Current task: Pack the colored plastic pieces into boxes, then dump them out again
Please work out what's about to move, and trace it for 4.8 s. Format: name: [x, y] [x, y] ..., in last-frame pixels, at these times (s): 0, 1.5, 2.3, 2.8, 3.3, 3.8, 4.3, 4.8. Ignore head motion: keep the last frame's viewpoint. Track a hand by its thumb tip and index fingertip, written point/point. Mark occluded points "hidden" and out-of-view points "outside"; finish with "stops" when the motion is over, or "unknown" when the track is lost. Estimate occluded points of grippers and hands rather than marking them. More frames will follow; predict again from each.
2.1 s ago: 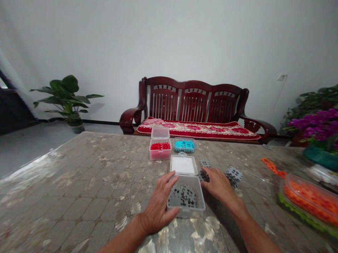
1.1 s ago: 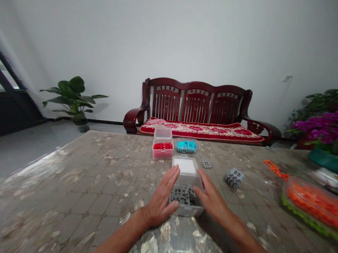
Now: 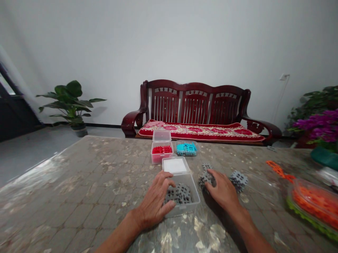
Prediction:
grey plastic building piece: hidden [202, 199] [201, 199] [181, 182] hidden hidden hidden hidden
grey plastic building piece: hidden [204, 182] [204, 182] [205, 182] [205, 182] [206, 182] [183, 183] hidden
left hand: [173, 201]/[175, 191] [173, 198]/[175, 181] [173, 198]/[175, 179] [174, 199]/[172, 173] stops
right hand: [208, 182]/[206, 170] [213, 177]/[206, 166] [208, 203]/[197, 192] [191, 192]/[176, 177] [204, 180]/[192, 174] [210, 188]/[205, 176] [187, 193]/[177, 179] [206, 165]/[206, 157]

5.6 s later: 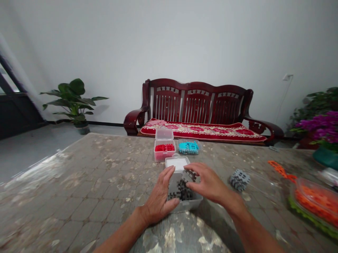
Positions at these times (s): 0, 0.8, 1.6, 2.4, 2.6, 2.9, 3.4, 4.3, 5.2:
grey perforated plastic tile: [242, 176] [242, 176] [242, 176] [241, 177] [241, 173] [202, 184] [191, 190] hidden hidden
grey perforated plastic tile: hidden hidden hidden hidden hidden [242, 177] [242, 177] [218, 175] hidden
left hand: [178, 199]/[174, 170] [179, 197]/[176, 170] [179, 197]/[176, 170] [178, 195]/[178, 171] stops
right hand: [189, 183]/[182, 169] [209, 187]/[204, 176] [203, 184]/[193, 177] [241, 179]/[239, 170] [239, 178]/[238, 166] [206, 192]/[198, 173] [230, 173]/[225, 165] [216, 180]/[212, 164] [237, 180]/[236, 169]

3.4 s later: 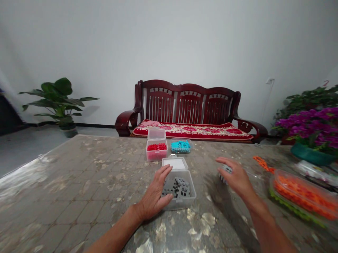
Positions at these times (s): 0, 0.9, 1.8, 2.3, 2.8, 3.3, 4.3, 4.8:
grey perforated plastic tile: [227, 169] [206, 170] hidden hidden hidden hidden hidden hidden
grey perforated plastic tile: hidden hidden [225, 171] [209, 169] hidden hidden hidden hidden
right hand: [218, 168]/[214, 161] [205, 175]/[201, 161] [225, 175]/[225, 165] [211, 177]/[206, 163] [211, 171]/[205, 163] [228, 175]/[226, 166] [224, 171]/[222, 161] [226, 174]/[224, 163]

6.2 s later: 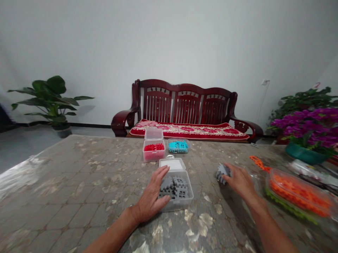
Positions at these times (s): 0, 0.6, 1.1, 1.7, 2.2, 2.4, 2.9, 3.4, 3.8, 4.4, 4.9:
grey toothed plastic tile: [224, 169] [174, 184] hidden hidden hidden hidden hidden hidden hidden hidden hidden
grey toothed plastic tile: hidden hidden hidden hidden [224, 173] [224, 173] [223, 173] [182, 178] hidden hidden hidden
grey toothed plastic tile: hidden hidden hidden hidden hidden hidden hidden [224, 174] [223, 174] [223, 173] [169, 189]
right hand: [223, 174]/[222, 163] [182, 189]/[174, 173] [203, 173]/[197, 163] [220, 173]/[219, 162] [192, 183]/[186, 171] [215, 170]/[213, 162] [224, 177]/[221, 167] [189, 185]/[180, 164] [209, 171]/[205, 161] [224, 177]/[223, 166] [181, 190]/[172, 175]

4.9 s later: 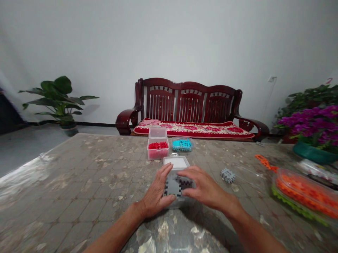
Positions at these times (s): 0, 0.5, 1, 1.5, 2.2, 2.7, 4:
grey toothed plastic tile: [228, 174] [228, 172] [229, 174] [194, 174] hidden hidden hidden
grey toothed plastic tile: hidden hidden hidden [229, 174] [229, 174] [229, 174] [196, 170]
right hand: [186, 188]/[177, 173] [226, 176]/[226, 165] [231, 178]/[230, 169] [203, 183]/[194, 164] [212, 178]/[206, 169] [191, 183]/[181, 181] [203, 178]/[197, 160]

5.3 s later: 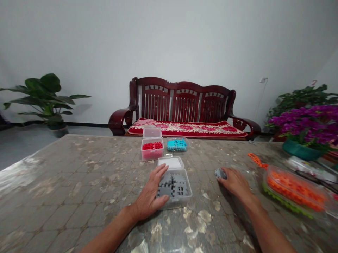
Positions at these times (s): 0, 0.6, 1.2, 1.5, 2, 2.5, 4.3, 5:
clear plastic box with hinged lid: [174, 184] [174, 184] [174, 184] [174, 184] [174, 184] [174, 184] [196, 175] [201, 148]
grey toothed plastic tile: [220, 174] [219, 172] [178, 177] hidden hidden hidden hidden hidden
grey toothed plastic tile: hidden hidden [219, 177] [219, 176] [219, 175] [175, 173] hidden hidden
right hand: [221, 177]/[220, 169] [219, 175]/[218, 168] [184, 181]/[177, 176] [205, 172]/[201, 164] [218, 176]/[217, 170] [180, 178]/[174, 158] [202, 191]/[204, 162] [204, 156]/[209, 143]

